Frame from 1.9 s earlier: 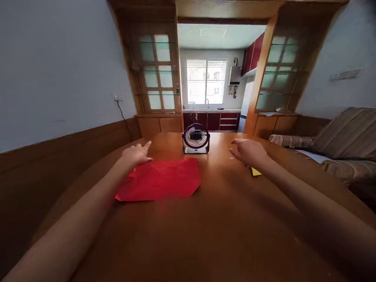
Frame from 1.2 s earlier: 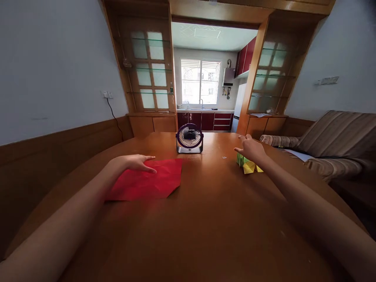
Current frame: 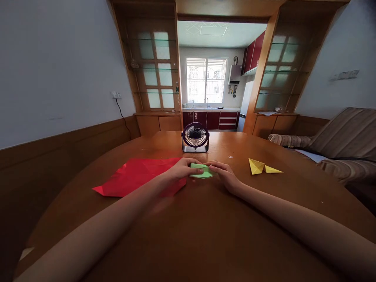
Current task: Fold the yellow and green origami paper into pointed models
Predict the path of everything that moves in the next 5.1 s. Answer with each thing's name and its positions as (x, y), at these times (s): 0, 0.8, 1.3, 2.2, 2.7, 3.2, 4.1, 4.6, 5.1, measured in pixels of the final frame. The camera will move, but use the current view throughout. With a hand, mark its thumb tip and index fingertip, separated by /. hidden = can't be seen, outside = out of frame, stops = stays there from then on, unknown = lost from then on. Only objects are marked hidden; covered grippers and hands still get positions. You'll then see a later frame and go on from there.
green origami paper: (201, 171) (199, 166) (202, 165) (204, 169) (200, 169) (201, 170) (211, 174) (206, 164) (207, 165)
left hand: (206, 172)/(204, 169) (200, 159)/(195, 164) (198, 155)/(197, 157) (208, 170)/(202, 167) (201, 169)/(198, 167) (201, 169)/(200, 168) (208, 177)/(206, 176) (205, 173)/(202, 163) (209, 166)/(206, 163)
right hand: (211, 167)/(206, 165) (210, 171)/(205, 167) (211, 167)/(213, 166) (209, 168)/(207, 168) (208, 172)/(206, 159) (210, 168)/(206, 162) (212, 167)/(215, 162) (207, 172)/(207, 163) (208, 170)/(210, 168)

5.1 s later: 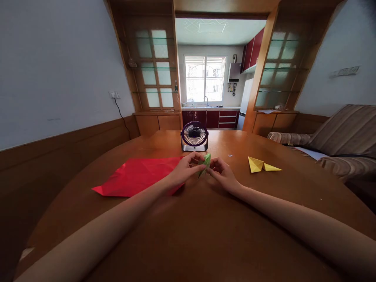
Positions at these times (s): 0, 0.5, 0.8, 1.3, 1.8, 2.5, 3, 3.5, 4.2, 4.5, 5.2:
green origami paper: (206, 164) (204, 172) (202, 175) (204, 179) (203, 173) (205, 166) (203, 164) (208, 162) (207, 149) (209, 150) (201, 162)
left hand: (207, 165)/(204, 162) (208, 165)/(207, 165) (206, 165)/(208, 158) (204, 167)/(207, 163) (208, 171)/(203, 156) (201, 166)/(202, 158) (195, 164)/(192, 151) (200, 163)/(193, 156) (202, 158)/(197, 156) (202, 156)/(198, 158) (201, 151)/(205, 162)
right hand: (207, 169)/(209, 167) (204, 176)/(205, 175) (205, 176)/(204, 173) (208, 181)/(205, 178) (206, 172)/(208, 173) (207, 172)/(208, 168) (208, 168)/(210, 167) (213, 159)/(216, 160) (212, 158)/(214, 155) (210, 158)/(212, 156) (211, 163)/(210, 162)

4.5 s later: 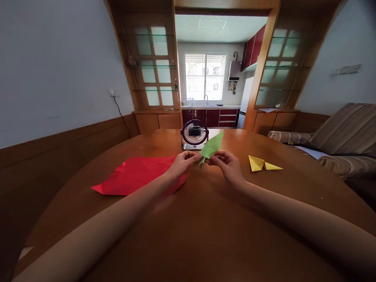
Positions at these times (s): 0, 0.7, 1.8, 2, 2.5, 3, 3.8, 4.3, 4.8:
green origami paper: (210, 148) (201, 160) (207, 163) (206, 165) (206, 165) (205, 166) (191, 154) (197, 156) (204, 164)
left hand: (202, 155)/(199, 156) (202, 149)/(206, 161) (209, 169)/(204, 167) (208, 171)/(203, 168) (207, 167)/(205, 167) (208, 164)/(204, 161) (194, 153)/(187, 152) (199, 163)/(198, 153) (204, 167)/(199, 158)
right hand: (211, 157)/(212, 154) (212, 162)/(211, 161) (207, 166)/(212, 160) (209, 168)/(209, 161) (207, 166)/(208, 166) (209, 163)/(221, 157) (204, 173)/(205, 170) (204, 172)/(207, 164) (211, 164)/(208, 164)

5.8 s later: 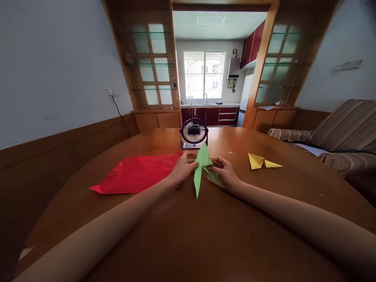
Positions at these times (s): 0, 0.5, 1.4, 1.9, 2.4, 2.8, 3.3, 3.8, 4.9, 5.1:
left hand: (201, 164)/(197, 156) (203, 165)/(199, 156) (201, 158)/(204, 159) (202, 158)/(200, 159) (203, 159)/(199, 161) (208, 168)/(204, 163) (201, 168)/(201, 164) (198, 162)/(197, 151) (197, 160)/(203, 162) (204, 167)/(201, 158)
right hand: (207, 168)/(210, 165) (208, 170)/(207, 161) (211, 176)/(204, 161) (213, 172)/(206, 163) (210, 169)/(207, 161) (208, 169)/(208, 162) (209, 167)/(207, 162) (209, 164)/(212, 162) stops

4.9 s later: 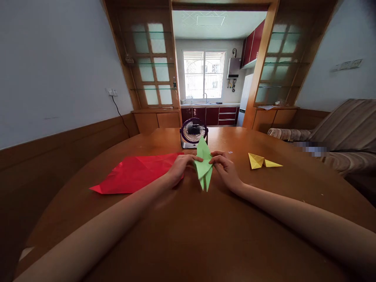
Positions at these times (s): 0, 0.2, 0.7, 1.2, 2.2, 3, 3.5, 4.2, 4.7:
green origami paper: (203, 164) (202, 168) (204, 164) (205, 163) (206, 162) (215, 206) (204, 166) (207, 168) (196, 168)
left hand: (197, 160)/(203, 162) (204, 167)/(201, 158) (205, 163)/(205, 153) (207, 162)/(205, 150) (201, 160)/(199, 154) (218, 206)/(212, 183) (205, 158)/(200, 154) (203, 163)/(204, 160) (194, 159)/(194, 155)
right hand: (213, 162)/(210, 166) (212, 163)/(210, 166) (212, 160)/(214, 159) (213, 162)/(211, 162) (217, 153)/(216, 155) (219, 151)/(219, 153) (214, 154)/(207, 155) (211, 157)/(211, 168) (205, 168)/(205, 156)

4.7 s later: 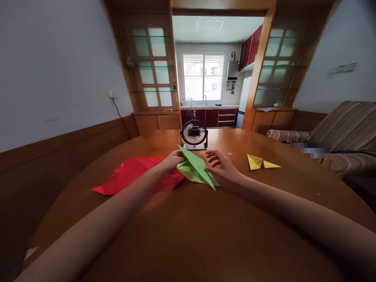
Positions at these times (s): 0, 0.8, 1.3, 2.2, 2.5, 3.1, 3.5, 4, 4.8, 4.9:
green origami paper: (196, 168) (195, 164) (157, 158) (153, 175) stops
yellow origami paper: (261, 163) (261, 163) (261, 163) (261, 163) (256, 160) (206, 160) (192, 160) (193, 167) (198, 172) (195, 171)
left hand: (194, 160)/(194, 156) (182, 157)/(187, 154) (146, 148)/(149, 148) (158, 184)/(153, 168) (176, 176)/(171, 162) (191, 163)/(189, 155) (188, 162)/(189, 161) (185, 161)/(181, 158) (189, 171)/(186, 158) (189, 167)/(187, 160)
right hand: (205, 169)/(204, 157) (213, 152)/(213, 157) (180, 160)/(179, 148) (180, 193)/(180, 168) (252, 158)/(240, 151) (206, 161)/(202, 163) (195, 167)/(192, 167) (193, 175)/(195, 173) (200, 162)/(194, 164) (199, 163)/(195, 164)

